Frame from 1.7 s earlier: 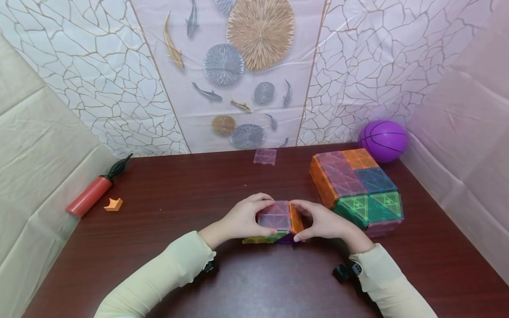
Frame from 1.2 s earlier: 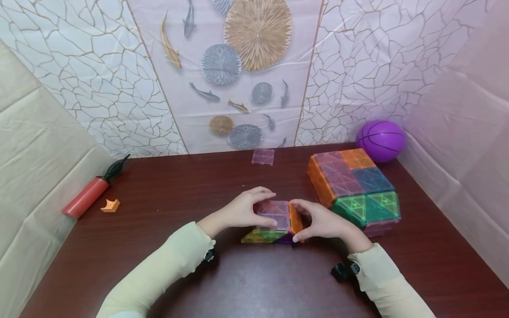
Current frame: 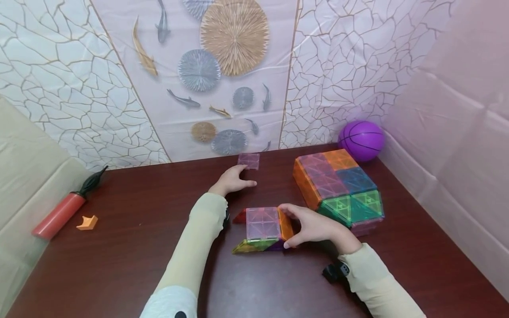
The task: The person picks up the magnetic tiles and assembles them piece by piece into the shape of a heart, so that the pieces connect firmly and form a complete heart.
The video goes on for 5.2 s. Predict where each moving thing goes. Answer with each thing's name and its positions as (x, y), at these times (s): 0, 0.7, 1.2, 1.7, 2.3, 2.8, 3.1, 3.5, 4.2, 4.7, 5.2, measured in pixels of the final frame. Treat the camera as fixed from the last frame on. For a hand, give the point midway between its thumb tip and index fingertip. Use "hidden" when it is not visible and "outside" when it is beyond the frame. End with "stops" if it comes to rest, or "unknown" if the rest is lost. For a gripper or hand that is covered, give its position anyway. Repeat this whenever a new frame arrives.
pink square magnetic tile: (249, 161) (241, 182) (243, 184) (244, 185) (231, 189) (227, 210) (231, 221) (235, 226) (230, 227) (229, 229) (224, 223)
small trapezoid magnetic tile assembly: (264, 229) (263, 230) (263, 229) (263, 229) (264, 229) (263, 229) (263, 229) (262, 228) (257, 230) (255, 230) (251, 221)
left hand: (257, 173) (248, 195) (250, 183) (250, 183) (239, 189) (238, 209) (242, 218) (245, 224) (242, 224) (242, 227) (239, 220)

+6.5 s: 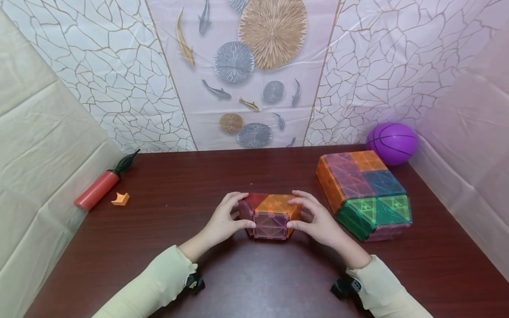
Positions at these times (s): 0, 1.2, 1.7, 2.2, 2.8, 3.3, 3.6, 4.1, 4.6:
small trapezoid magnetic tile assembly: (270, 215) (269, 216) (276, 215) (288, 205) (306, 190) (315, 183) (319, 179) (321, 184) (321, 184)
left hand: (258, 208) (254, 209) (260, 207) (279, 195) (298, 180) (305, 173) (308, 170) (309, 174) (320, 192)
right hand: (292, 212) (290, 215) (302, 215) (306, 218) (315, 205) (319, 199) (322, 196) (345, 190) (394, 171)

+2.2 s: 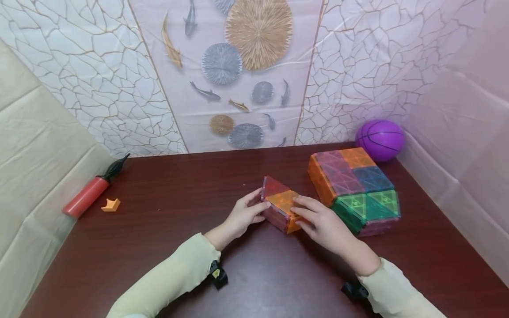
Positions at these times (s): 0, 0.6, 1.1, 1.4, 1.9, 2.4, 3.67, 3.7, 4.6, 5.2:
small trapezoid magnetic tile assembly: (281, 204) (298, 189) (306, 181) (310, 178) (312, 182) (312, 182) (260, 173) (259, 173) (252, 170) (252, 168)
large multicolored magnetic tile assembly: (355, 188) (355, 188) (355, 188) (355, 188) (355, 188) (355, 188) (299, 198) (297, 198) (281, 197) (278, 198)
left hand: (271, 194) (289, 179) (296, 172) (299, 169) (300, 172) (311, 190) (256, 174) (254, 173) (247, 199) (248, 210)
right hand: (298, 216) (307, 204) (311, 197) (313, 194) (335, 187) (382, 167) (330, 190) (328, 191) (338, 169) (315, 175)

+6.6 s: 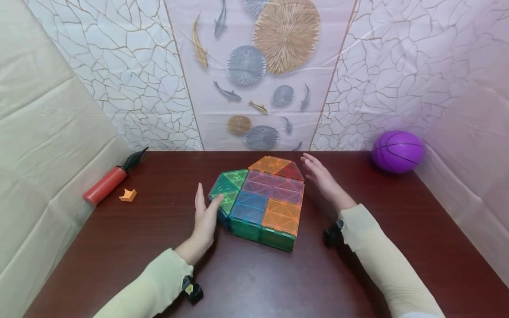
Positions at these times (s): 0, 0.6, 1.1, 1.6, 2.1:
small trapezoid magnetic tile assembly: (276, 167) (275, 167) (286, 172) stops
right hand: (308, 158) (298, 165) (307, 178) (308, 181) (310, 184)

